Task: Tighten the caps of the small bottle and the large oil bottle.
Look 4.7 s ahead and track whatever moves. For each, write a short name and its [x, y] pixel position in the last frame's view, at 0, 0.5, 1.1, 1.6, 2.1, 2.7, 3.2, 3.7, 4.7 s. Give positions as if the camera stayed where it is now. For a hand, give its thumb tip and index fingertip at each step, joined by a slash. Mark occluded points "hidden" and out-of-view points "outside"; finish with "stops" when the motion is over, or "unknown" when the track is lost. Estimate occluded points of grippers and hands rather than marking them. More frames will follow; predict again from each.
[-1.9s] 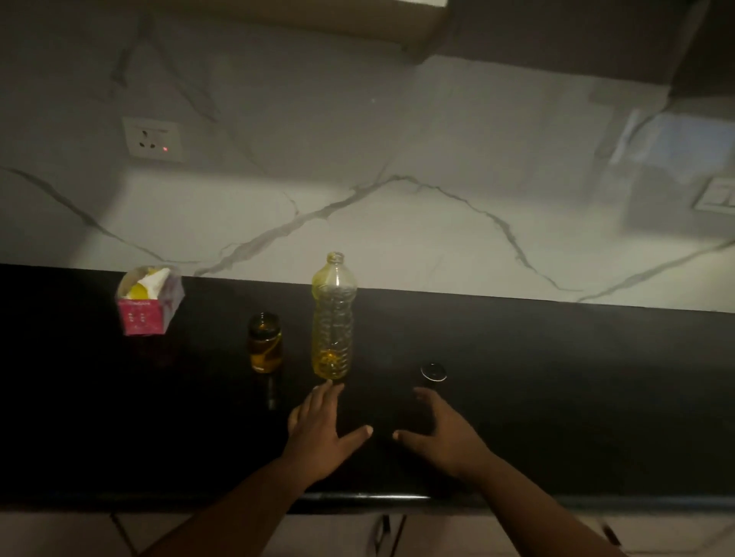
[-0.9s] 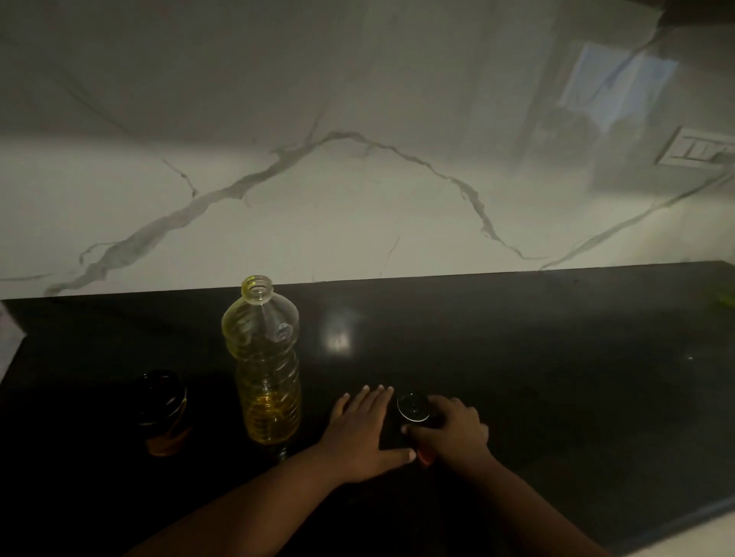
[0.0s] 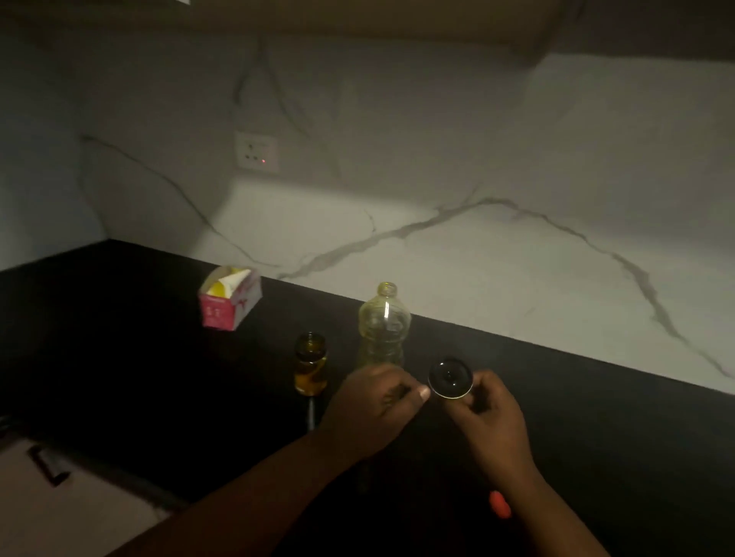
large clear plastic oil bottle: [384, 339] [384, 339] [384, 339] [384, 339] [384, 339] [384, 339] [416, 367] [452, 383] [423, 378]
red bottle cap: [500, 504] [500, 504] [500, 504] [500, 504] [500, 504] [500, 500] [501, 496] [507, 340] [433, 302]
black cap with metal rim: [450, 378] [314, 322] [305, 342] [304, 343] [303, 341] [311, 341] stops
left hand: [425, 387]/[420, 391] [307, 343]/[302, 312] [309, 366]/[314, 323] [303, 356]/[317, 336] [301, 359]/[318, 331] [377, 362]/[366, 295] [442, 376]/[413, 326] [476, 395]/[457, 350] [447, 380]/[432, 334]
right hand: [440, 399]/[455, 398] [316, 334]/[319, 315] [311, 335]/[316, 319] [309, 335]/[310, 329] [303, 339]/[316, 310] [434, 397]/[422, 376] [490, 504]/[501, 479] [494, 345]/[499, 321] [435, 310]/[418, 281]

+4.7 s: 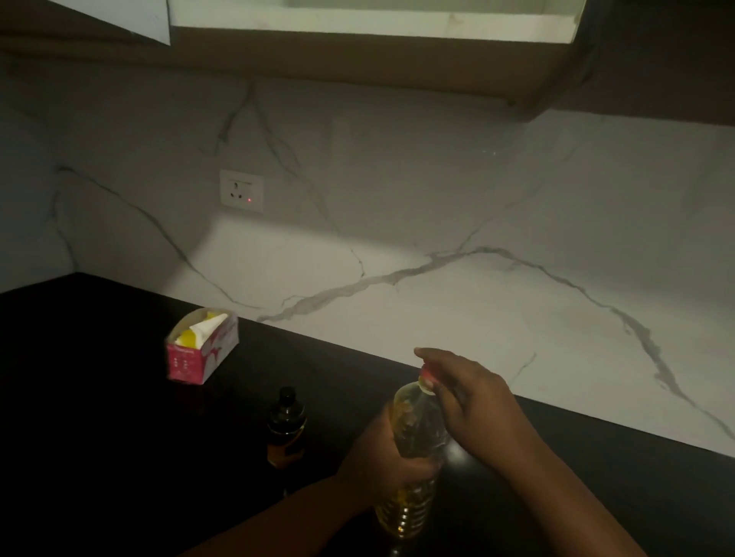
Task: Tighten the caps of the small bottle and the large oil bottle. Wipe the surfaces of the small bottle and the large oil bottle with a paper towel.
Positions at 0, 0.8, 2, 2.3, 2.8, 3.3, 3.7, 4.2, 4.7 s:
yellow paper towel: [187, 338] [187, 338] [187, 338] [187, 338] [187, 338] [187, 338] [187, 338] [199, 322] [188, 313]
left hand: [444, 463]/[425, 402] [438, 462]/[427, 403] [426, 440]/[378, 347] [351, 365]/[317, 293] [186, 342]/[157, 300] [181, 354]/[173, 299] [188, 350]/[183, 300] [199, 342]/[197, 297] [198, 347]/[193, 302]
right hand: [430, 383]/[410, 349] [430, 379]/[412, 368] [424, 382]/[440, 329] [351, 332]/[363, 292] [163, 341]/[163, 333] [176, 334]/[185, 330] [192, 326]/[195, 313] [202, 329]/[212, 324] [194, 308]/[202, 311]

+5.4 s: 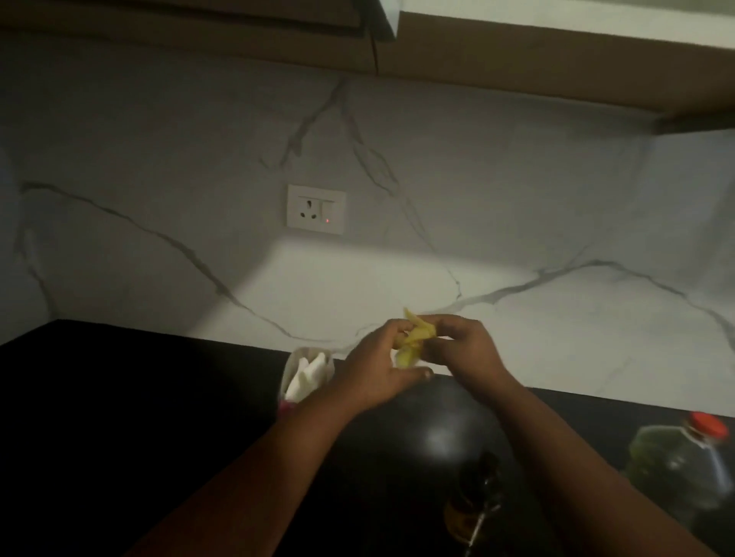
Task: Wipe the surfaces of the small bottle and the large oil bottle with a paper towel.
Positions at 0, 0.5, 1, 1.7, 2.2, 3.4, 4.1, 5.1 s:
small glass oil bottle: [472, 511] [472, 511] [469, 509] [465, 519] [475, 528] [471, 531] [477, 535] [457, 538]
black cap with metal rim: [483, 474] [483, 474] [480, 465] [472, 473] [493, 498] [479, 485] [489, 488] [467, 490]
yellow paper towel: [413, 336] [528, 465] [508, 497] [508, 500] [503, 509] [507, 546] [509, 526] [497, 548]
left hand: [429, 369]/[417, 329] [514, 473]/[500, 424] [500, 481]/[502, 458] [486, 492]/[500, 465] [494, 441]/[505, 484] [515, 501]/[482, 464] [535, 507]/[491, 442] [485, 530]/[452, 443]
right hand: [423, 343]/[408, 325] [544, 472]/[528, 450] [509, 495]/[509, 466] [513, 506]/[501, 481] [509, 516]/[498, 491] [508, 545]/[499, 532] [512, 526]/[506, 502] [501, 548]/[494, 539]

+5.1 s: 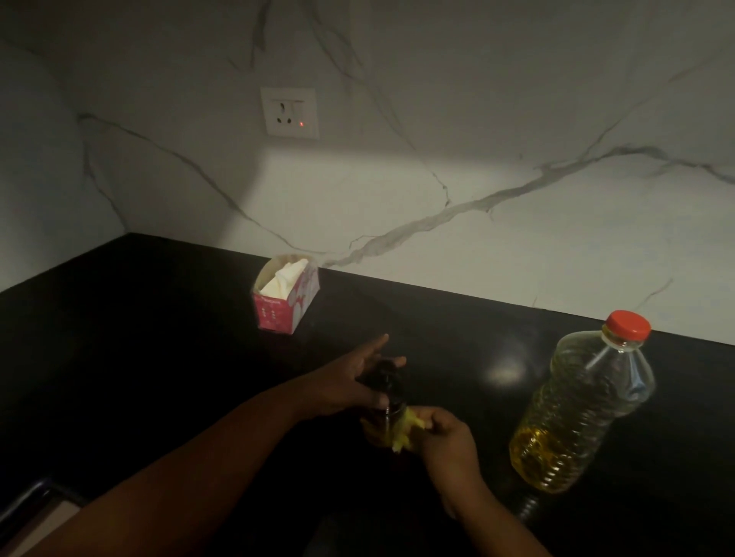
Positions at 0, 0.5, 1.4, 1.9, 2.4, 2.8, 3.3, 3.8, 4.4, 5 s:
small glass oil bottle: [384, 418] [382, 421] [378, 428] [375, 428] [376, 433] [378, 433] [374, 421] [379, 414] [375, 419] [381, 426]
black cap with metal rim: [387, 378] [382, 384] [377, 388] [375, 387] [374, 390] [376, 398] [378, 388] [383, 385] [384, 391] [385, 399]
yellow paper towel: [404, 427] [405, 436] [402, 429] [398, 392] [396, 403] [405, 403] [391, 405] [407, 396] [402, 402] [451, 401]
left hand: [383, 408]/[388, 339] [407, 410]/[378, 332] [407, 426]/[385, 338] [392, 424]/[377, 372] [378, 424]/[393, 386] [399, 442]/[380, 362] [387, 441]/[376, 331] [400, 433]/[380, 339] [368, 436]/[402, 333] [367, 394]/[398, 328]
right hand: [407, 428]/[398, 418] [412, 443]/[400, 430] [398, 436]/[398, 430] [411, 393]/[397, 376] [406, 414]/[387, 404] [411, 408]/[396, 393] [398, 405]/[398, 371] [415, 399]/[407, 370] [411, 405]/[399, 367] [464, 403]/[450, 380]

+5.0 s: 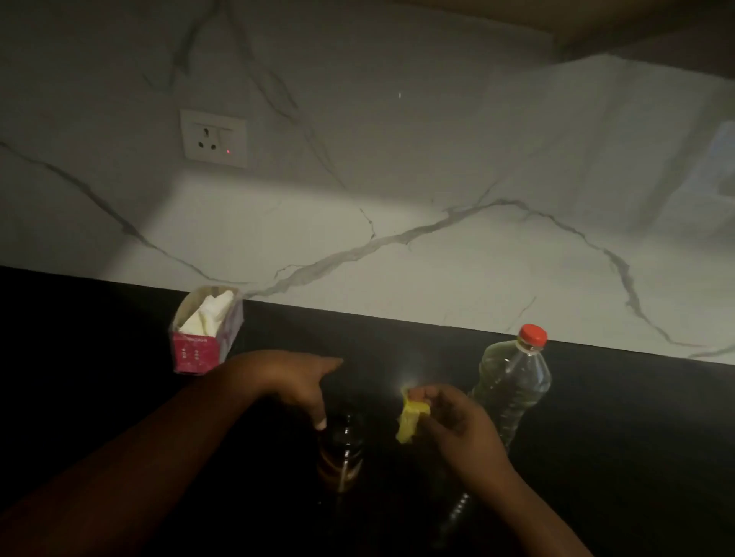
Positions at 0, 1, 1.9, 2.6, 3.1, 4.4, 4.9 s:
large clear plastic oil bottle: [503, 400] [495, 405] [489, 410] [499, 413] [501, 411] [510, 416] [492, 413]
red bottle cap: [532, 335] [523, 332] [516, 333] hidden hidden [543, 343] [522, 342]
yellow paper towel: [411, 416] [536, 374] [549, 374] [554, 373] [547, 415] [509, 481] [562, 379]
left hand: [327, 425]/[345, 355] [548, 348]/[536, 319] [524, 352]/[527, 327] [563, 344]/[551, 335] [560, 339]/[556, 334] [582, 316]/[562, 341] [552, 326]/[541, 319]
right hand: [421, 416]/[410, 397] [536, 390]/[537, 365] [544, 390]/[556, 373] [552, 393]/[556, 379] [548, 422]/[554, 415] [505, 484]/[509, 491] [560, 393]/[561, 383]

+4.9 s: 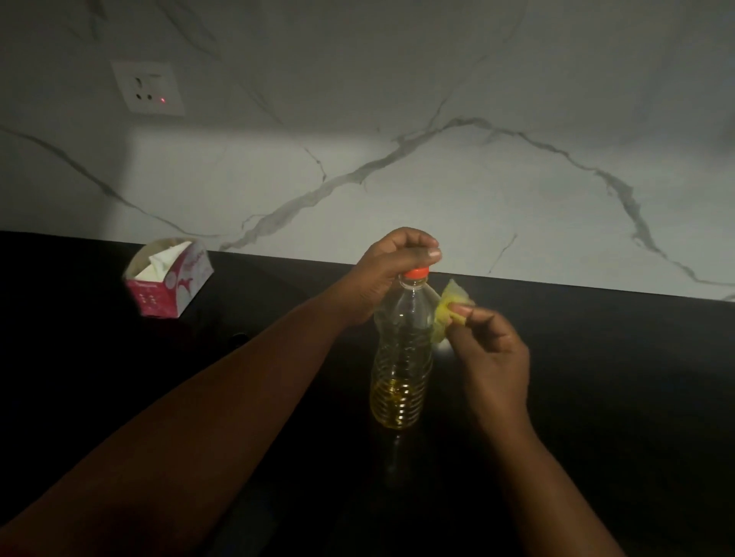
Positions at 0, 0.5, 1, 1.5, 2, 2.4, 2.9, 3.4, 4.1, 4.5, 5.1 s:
large clear plastic oil bottle: [404, 350] [394, 348] [380, 352] [378, 352] [375, 352] [377, 348] [375, 350] [373, 345] [364, 357] [370, 438] [380, 403]
red bottle cap: [416, 272] [406, 262] [390, 267] [389, 269] [382, 267] [386, 266] [381, 268] [378, 270] [365, 269] [340, 305] hidden
yellow paper towel: [450, 310] [440, 302] [413, 366] [398, 421] [417, 311] [405, 392] [401, 394] [402, 285] [403, 319] [390, 339] [417, 319]
left hand: [438, 252]/[437, 246] [437, 297]/[405, 272] [399, 308]/[412, 288] [397, 312]/[413, 293] [390, 309]/[410, 291] [404, 283]/[365, 224] [428, 324]/[393, 282] [389, 326]/[407, 288] [377, 308]/[398, 292] [384, 315]/[374, 340] [428, 289]/[402, 307]
right hand: [448, 326]/[447, 315] [444, 303]/[441, 289] [420, 366]/[418, 365] [398, 419]/[392, 424] [411, 329]/[409, 320] [414, 392]/[406, 384] [404, 398]/[393, 398] [408, 286]/[403, 270] [401, 314]/[395, 298] [390, 354]/[377, 344] [420, 317]/[408, 312]

